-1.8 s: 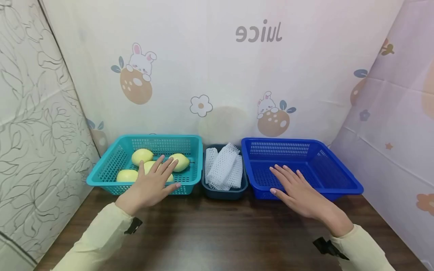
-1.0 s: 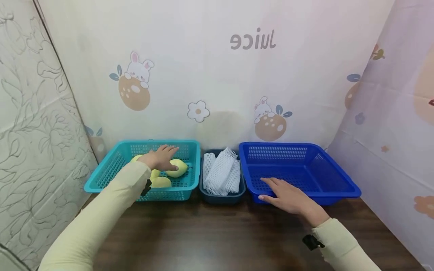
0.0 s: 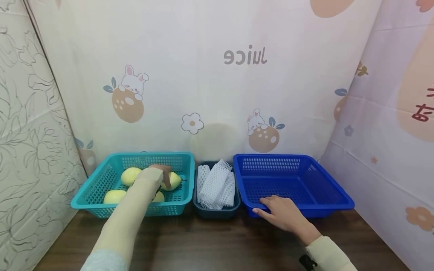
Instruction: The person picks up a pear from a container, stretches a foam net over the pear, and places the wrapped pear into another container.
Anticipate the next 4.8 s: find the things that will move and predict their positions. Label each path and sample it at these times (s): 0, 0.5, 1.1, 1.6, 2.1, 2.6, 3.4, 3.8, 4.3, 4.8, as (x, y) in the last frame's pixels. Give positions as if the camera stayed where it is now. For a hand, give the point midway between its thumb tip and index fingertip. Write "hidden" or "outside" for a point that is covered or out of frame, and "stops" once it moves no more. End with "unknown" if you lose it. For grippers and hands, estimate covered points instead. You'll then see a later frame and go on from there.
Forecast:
yellow pear: (171, 181) (172, 180) (171, 177) (169, 169) (172, 164) (181, 172) (208, 213) (216, 229) (215, 235) (212, 236)
left hand: (176, 178) (178, 180) (177, 179) (177, 172) (179, 167) (190, 175) (217, 216) (228, 231) (227, 238) (224, 238)

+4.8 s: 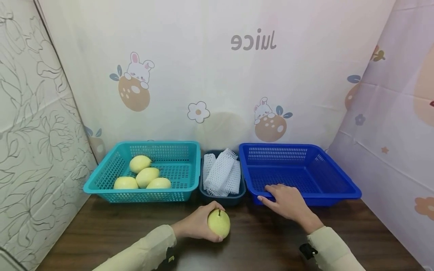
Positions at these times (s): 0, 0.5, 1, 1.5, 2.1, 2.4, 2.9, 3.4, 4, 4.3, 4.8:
white foam net sleeve: (220, 172) (220, 172) (220, 172) (220, 172) (220, 172) (220, 172) (217, 173) (217, 171) (223, 165) (227, 170) (236, 188)
right hand: (269, 195) (269, 195) (268, 192) (257, 163) (241, 149) (240, 153) (230, 159) (230, 156) (238, 153) (243, 159) (255, 179)

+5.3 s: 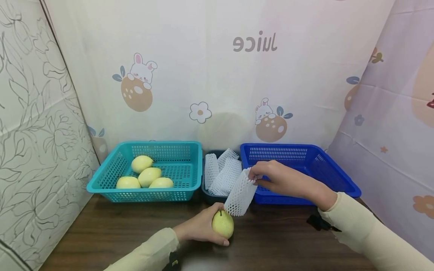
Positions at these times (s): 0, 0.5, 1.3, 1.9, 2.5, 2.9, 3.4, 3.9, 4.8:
white foam net sleeve: (241, 192) (238, 188) (228, 187) (230, 187) (226, 174) (227, 175) (218, 177) (221, 179) (223, 193)
left hand: (234, 225) (226, 196) (228, 186) (230, 184) (226, 174) (227, 176) (227, 178) (224, 180) (218, 185)
right hand: (260, 184) (260, 182) (252, 184) (251, 187) (251, 167) (235, 177) (235, 183) (238, 180) (239, 186)

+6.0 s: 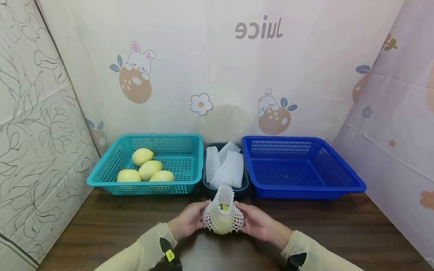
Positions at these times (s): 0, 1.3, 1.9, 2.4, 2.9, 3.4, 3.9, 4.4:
yellow pear: (222, 219) (221, 214) (222, 207) (223, 204) (225, 202) (223, 203) stops
white foam net sleeve: (223, 212) (221, 211) (222, 205) stops
left hand: (218, 204) (222, 202) (218, 198) (221, 195) (224, 194) (224, 196) (228, 196) (229, 198)
right hand: (239, 206) (239, 204) (240, 202) (239, 199) (236, 200) (244, 191) (231, 202) (230, 207)

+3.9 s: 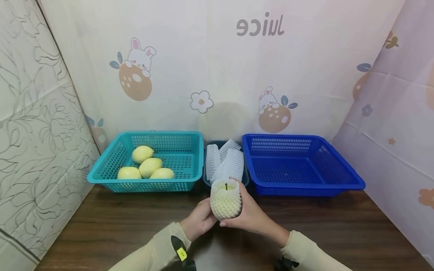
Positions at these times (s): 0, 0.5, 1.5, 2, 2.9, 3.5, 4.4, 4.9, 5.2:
yellow pear: (226, 201) (225, 204) (264, 156) (270, 138) (267, 151) (267, 161) (268, 157) stops
white foam net sleeve: (226, 200) (225, 202) (263, 153) (267, 136) (265, 151) (264, 161) (266, 157) stops
left hand: (228, 194) (229, 196) (202, 174) (203, 179) stops
right hand: (232, 200) (230, 205) (270, 158) (277, 139) (277, 154) (275, 163) (275, 152) (272, 152) (270, 164)

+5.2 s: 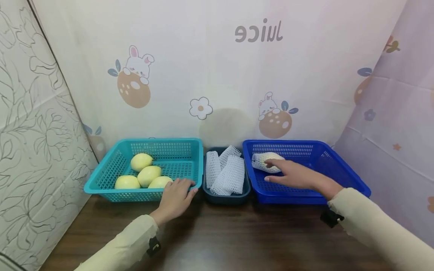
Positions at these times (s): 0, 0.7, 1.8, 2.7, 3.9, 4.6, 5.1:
yellow pear: (141, 162) (141, 162) (141, 162) (141, 162) (146, 162) (143, 149) (159, 149)
left hand: (202, 188) (203, 187) (194, 174) (155, 148) (146, 163) (148, 151) (166, 152)
right hand: (271, 171) (264, 192) stops

